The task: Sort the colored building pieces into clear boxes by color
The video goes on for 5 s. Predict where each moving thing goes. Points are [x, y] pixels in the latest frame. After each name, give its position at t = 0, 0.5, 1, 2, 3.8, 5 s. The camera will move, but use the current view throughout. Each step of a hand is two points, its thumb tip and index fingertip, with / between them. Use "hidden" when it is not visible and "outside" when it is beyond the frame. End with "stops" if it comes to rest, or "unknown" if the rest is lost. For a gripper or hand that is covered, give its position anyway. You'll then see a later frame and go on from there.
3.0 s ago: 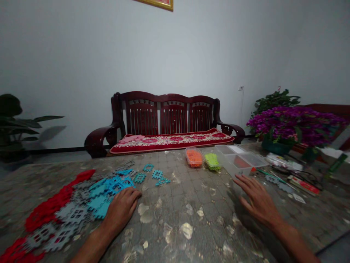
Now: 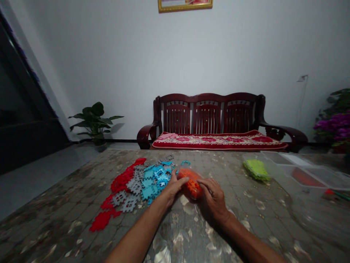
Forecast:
clear plastic box: [190, 185] [192, 184] [169, 167] [161, 157] [217, 191] [231, 209]
clear plastic lid: [192, 176] [196, 174] [203, 173] [203, 173] [218, 187] [233, 200]
bunch of orange building pieces: [190, 184] [193, 184] [169, 167] [171, 181] stops
left hand: [189, 178]/[180, 168] [189, 174]/[182, 166] [161, 159]/[157, 151] [158, 160]/[166, 152] [208, 176]/[205, 173] [224, 185]/[228, 192]
right hand: [202, 185]/[196, 183] [206, 184]/[201, 180] [212, 181]/[209, 175] [212, 181]/[210, 176] [271, 194]/[268, 180] [244, 226]/[234, 206]

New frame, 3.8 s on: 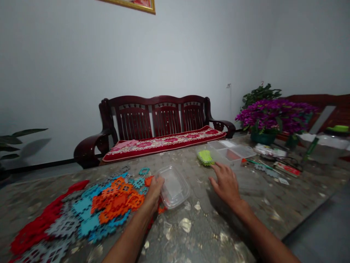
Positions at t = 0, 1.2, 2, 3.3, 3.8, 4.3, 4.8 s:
clear plastic box: [172, 189] [180, 204] [255, 173] [250, 177] stops
clear plastic lid: [173, 185] [181, 195] [255, 166] [249, 170] stops
clear plastic box: [206, 159] [206, 159] [206, 159] [185, 179] [175, 185] [174, 180] [172, 180]
clear plastic lid: [206, 153] [206, 153] [206, 153] [184, 173] [174, 179] [172, 174] [171, 175]
bunch of lime green building pieces: [206, 157] [206, 157] [206, 157] [184, 178] [175, 184] [175, 178] [173, 176]
left hand: [165, 177]/[162, 175] [179, 181]/[183, 186] [152, 211]/[157, 196] [143, 197]/[148, 188] [163, 211]/[169, 203] [149, 204]/[155, 197] [160, 193]/[162, 183]
right hand: [212, 176]/[209, 165] [193, 212]/[183, 198] [249, 174]/[250, 167] [200, 174]/[193, 167] [182, 174]/[174, 171] [161, 192]/[157, 189] [165, 189]/[161, 180]

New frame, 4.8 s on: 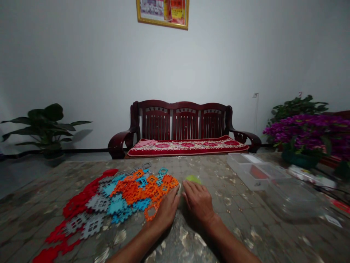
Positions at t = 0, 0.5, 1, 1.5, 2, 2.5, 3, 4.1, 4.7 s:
clear plastic box: [191, 186] [181, 188] [182, 193] [179, 194] [180, 199] [181, 198] hidden [176, 167] [194, 187]
clear plastic lid: [191, 180] [181, 182] [182, 186] [178, 186] [174, 182] [154, 170] [122, 171] [132, 171] [180, 177]
bunch of lime green building pieces: [192, 181] [181, 186] [182, 191] [178, 192] [179, 197] [180, 197] hidden [155, 189] [155, 189]
left hand: [178, 195]/[180, 186] [180, 198]/[174, 180] [184, 206]/[177, 187] [178, 190]/[171, 182] [173, 197]/[163, 180] [148, 177]/[150, 172] [127, 183]/[131, 181] [129, 188]/[132, 179] [166, 184]/[177, 178]
right hand: [184, 193]/[181, 183] [185, 193]/[178, 185] [190, 191]/[182, 186] [184, 198]/[178, 189] [196, 183]/[190, 176] [190, 189]/[190, 181] unknown

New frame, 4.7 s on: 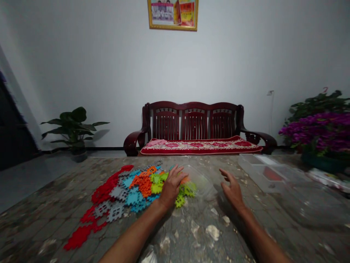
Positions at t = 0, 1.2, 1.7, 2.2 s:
clear plastic box: [205, 185] [205, 185] [203, 187] [211, 186]
clear plastic lid: [191, 174] [205, 178] [203, 179] [212, 178]
right hand: [222, 182]/[218, 170] [219, 184]/[215, 176] [214, 196]/[209, 185] [220, 189]/[215, 188]

